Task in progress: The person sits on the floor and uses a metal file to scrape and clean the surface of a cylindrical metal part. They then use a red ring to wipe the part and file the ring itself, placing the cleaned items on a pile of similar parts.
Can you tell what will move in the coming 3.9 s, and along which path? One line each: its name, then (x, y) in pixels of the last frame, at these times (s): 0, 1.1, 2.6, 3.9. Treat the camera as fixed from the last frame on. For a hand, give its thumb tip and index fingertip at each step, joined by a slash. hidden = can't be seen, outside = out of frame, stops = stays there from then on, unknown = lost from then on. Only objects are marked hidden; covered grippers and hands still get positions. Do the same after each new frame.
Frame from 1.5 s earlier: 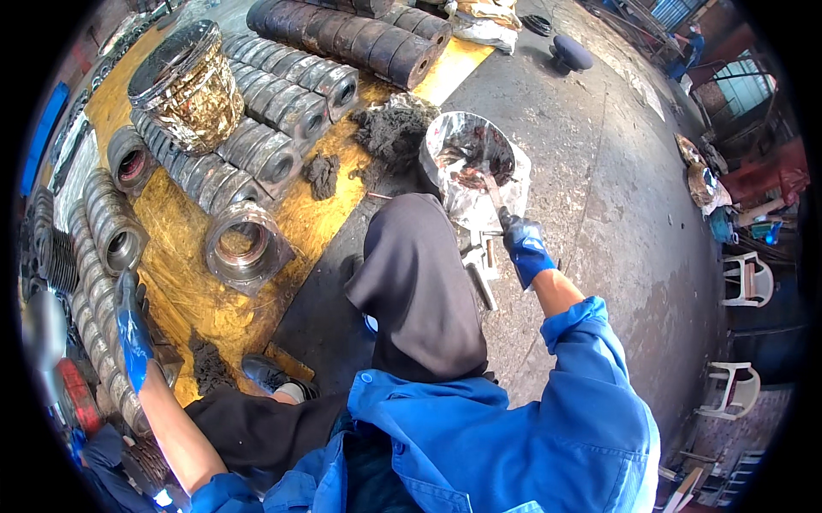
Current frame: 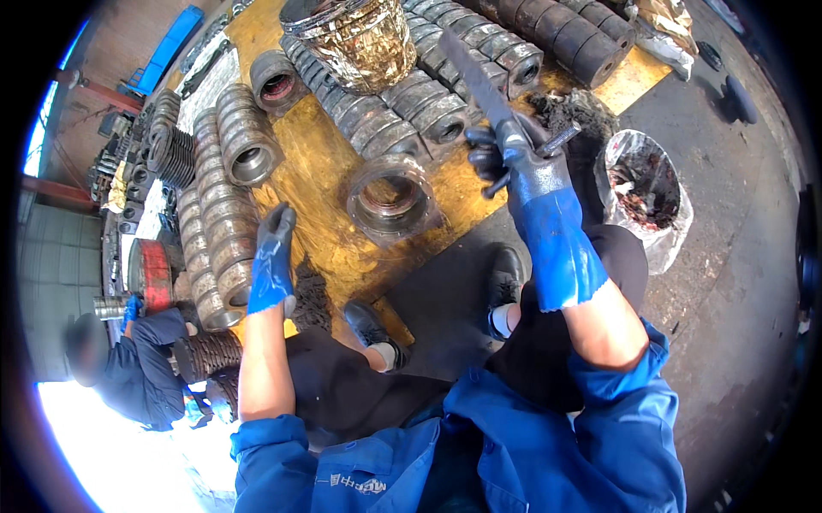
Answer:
cylindrical steel bearing housing: (390, 200) (397, 206) (404, 221) (388, 227)
flat metal file: (480, 87) (476, 82) (410, 239) (383, 240)
long steel bolt: (533, 158) (536, 151) (446, 281) (407, 248)
left hand: (291, 213)/(285, 205) (363, 185)/(356, 183) (425, 259)/(416, 256) (395, 249)/(363, 235)
right hand: (503, 122)/(491, 112) (512, 113)/(493, 113) (454, 260)/(442, 248) (411, 244)/(411, 235)

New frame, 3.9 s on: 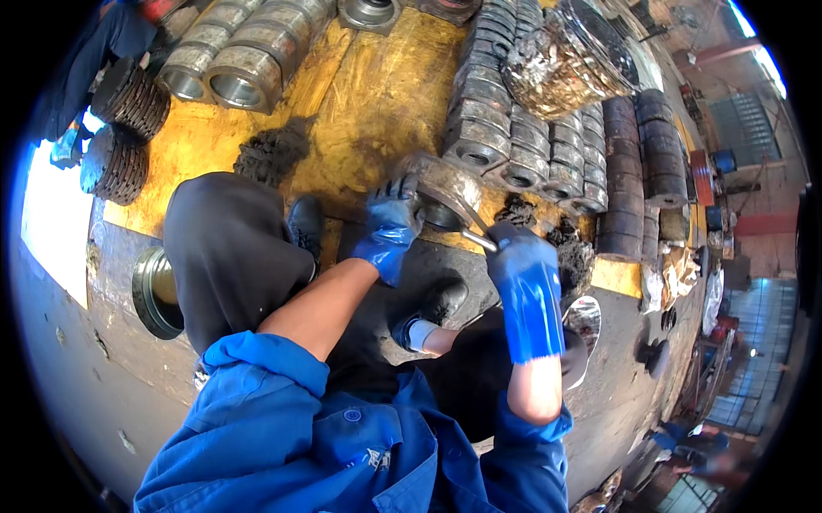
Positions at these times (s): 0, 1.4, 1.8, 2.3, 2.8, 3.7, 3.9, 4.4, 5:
cylindrical steel bearing housing: (439, 192) (436, 191) (435, 191) (440, 191) (440, 190) (429, 187) (424, 189) (420, 186) (435, 191)
flat metal file: (470, 214) (451, 212) (458, 203) (475, 215) (482, 198) (456, 196) (444, 184) (414, 175) (447, 143)
long steel bolt: (482, 241) (457, 228) (480, 231) (495, 236) (483, 229) (440, 231) (426, 230) (404, 220) (453, 163)
left hand: (421, 210)/(416, 174) (424, 209)/(415, 173) (421, 209)/(412, 172) (421, 210)/(414, 171) (422, 209)/(418, 171) (412, 213)/(392, 177) (415, 213)/(399, 181) (424, 204)/(403, 177) (424, 211)/(399, 184)
right hand: (492, 245)/(493, 237) (474, 228)/(474, 222) (488, 236)/(491, 229) (499, 242)/(497, 233) (493, 238)/(493, 230) (468, 236)/(465, 228) (467, 234)/(464, 225) (461, 211)/(455, 201) (468, 166)/(464, 153)

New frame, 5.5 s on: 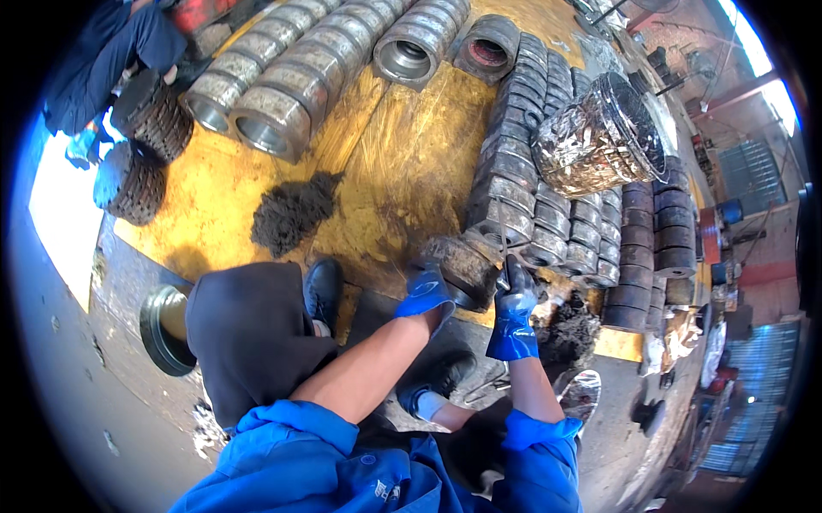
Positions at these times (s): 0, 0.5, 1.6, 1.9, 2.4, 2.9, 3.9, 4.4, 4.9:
cylindrical steel bearing housing: (459, 271) (458, 265) (455, 236) (452, 236) (457, 237) (454, 235) (443, 234) (431, 227) (438, 233)
flat metal file: (505, 250) (500, 249) (471, 268) (450, 292) (417, 266) (469, 249) (461, 277) (464, 270) (435, 294)
long steel bolt: (503, 282) (487, 289) (451, 303) (444, 322) (408, 261) (434, 257) (449, 303) (473, 292) (446, 317)
left hand: (439, 253)/(443, 244) (446, 240)/(457, 238) (447, 204)/(437, 209) (448, 204)/(438, 207) (454, 209)/(444, 204) (446, 207)/(441, 213) (408, 240)/(422, 208) (396, 231)/(407, 203) (399, 235)/(421, 209)
right hand: (507, 275)/(513, 259) (490, 276)/(500, 263) (453, 293)/(456, 283) (439, 309)/(440, 302) (402, 271)/(411, 271) (427, 265)/(456, 261) (445, 297)/(449, 288) (460, 286)/(455, 275) (430, 313)/(418, 312)

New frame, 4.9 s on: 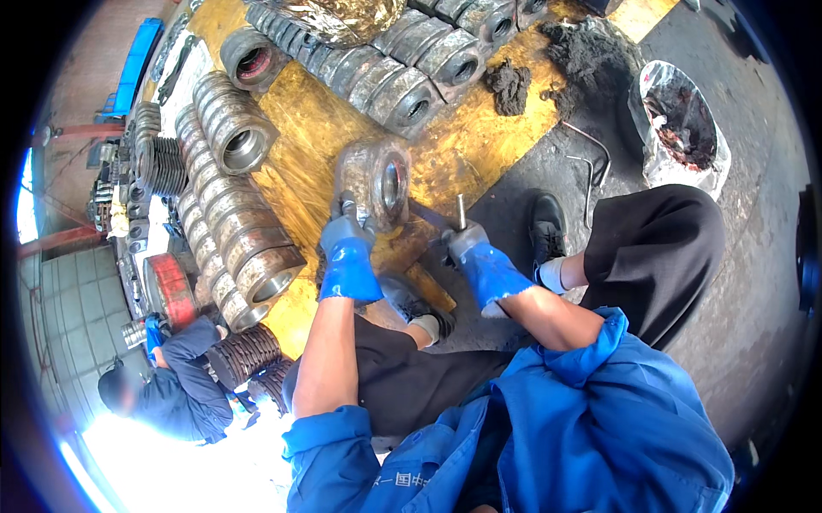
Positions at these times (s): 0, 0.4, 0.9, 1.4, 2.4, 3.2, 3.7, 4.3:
flat metal file: (429, 215) (423, 217) (432, 200) (426, 191) (411, 167) (417, 179) (426, 158) (427, 163)
long steel bolt: (461, 214) (450, 222) (457, 203) (452, 253) (452, 173) (459, 185) (470, 131) (461, 157)
left hand: (365, 221)/(348, 193) (367, 219)/(348, 192) (369, 217)/(351, 193) (322, 197)/(297, 170) (275, 218)/(240, 192) (291, 211)/(257, 183) (295, 212)/(258, 183) (300, 212)/(264, 181)
right hand: (443, 231)/(439, 240) (436, 233)/(433, 238) (444, 216)/(445, 220) (478, 245)/(442, 230) (453, 171)/(432, 161) (456, 185)/(444, 174) (449, 157)/(451, 160) (453, 163)/(442, 161)

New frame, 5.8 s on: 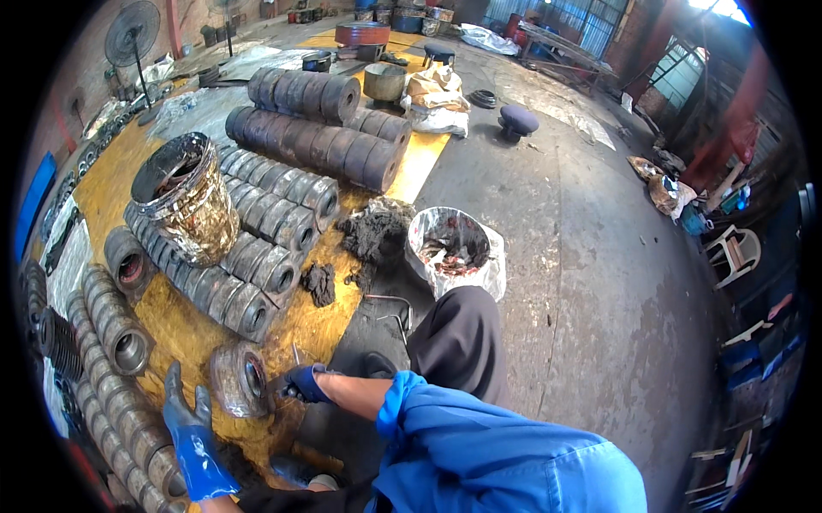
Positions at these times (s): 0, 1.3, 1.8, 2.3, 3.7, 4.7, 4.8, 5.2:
long steel bolt: (297, 357) (289, 343) (262, 341) (274, 347) (259, 358) (253, 371) (252, 371) (252, 363)
left hand: (195, 391)/(174, 366) (186, 385)/(161, 366) (185, 394)/(160, 375) (192, 412)/(167, 387) (274, 377)/(273, 381) (264, 378)/(263, 385) (262, 382)/(261, 389) (260, 373)/(257, 382)
right hand: (277, 380)/(279, 390) (281, 363)/(280, 373) (257, 372)/(260, 379) (267, 370)/(265, 379) (286, 229)/(288, 233) (490, 379)/(494, 372) (489, 376)/(492, 368) (478, 370)/(481, 372)

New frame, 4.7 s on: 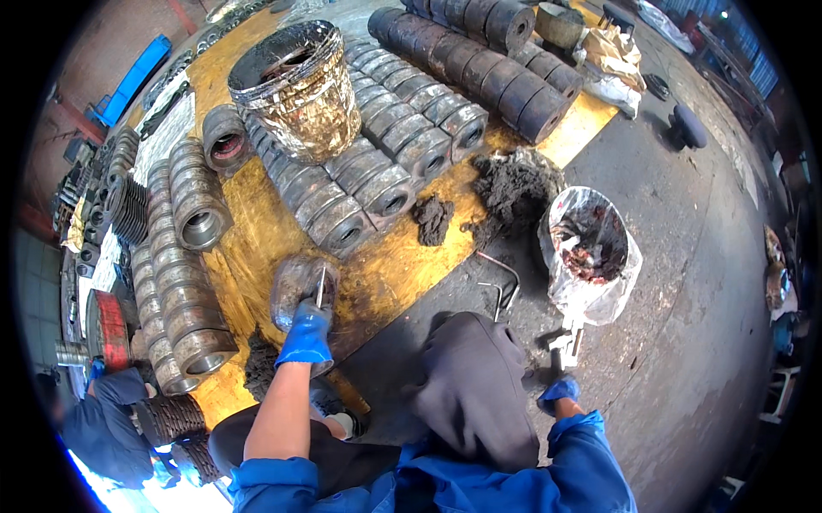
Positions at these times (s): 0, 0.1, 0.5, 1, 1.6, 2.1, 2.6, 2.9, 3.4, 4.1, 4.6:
long steel bolt: (320, 290) (319, 290) (321, 284) (321, 286) (320, 278) (320, 274) (321, 270) (317, 283) (323, 279) stops
steel hammer: (554, 366) (554, 366) (554, 366) (585, 341) (538, 229) (340, 332) (334, 310) (337, 316) (340, 311) (326, 305) (321, 304)
left hand: (328, 302)/(326, 307) (325, 304)/(322, 309) (325, 297)/(319, 304) (323, 298)/(319, 303) (326, 302)/(323, 302) (328, 297)/(333, 290) (330, 297)/(334, 293) stops
right hand: (550, 393)/(557, 386) (550, 388)/(558, 381) (544, 375)/(545, 377) (581, 364)/(581, 370) (465, 303)/(466, 283) (326, 346)/(334, 340) (334, 329)/(337, 321) (337, 335)/(344, 326) (343, 332)/(353, 322) (334, 323)/(340, 312) (331, 321)/(336, 306)

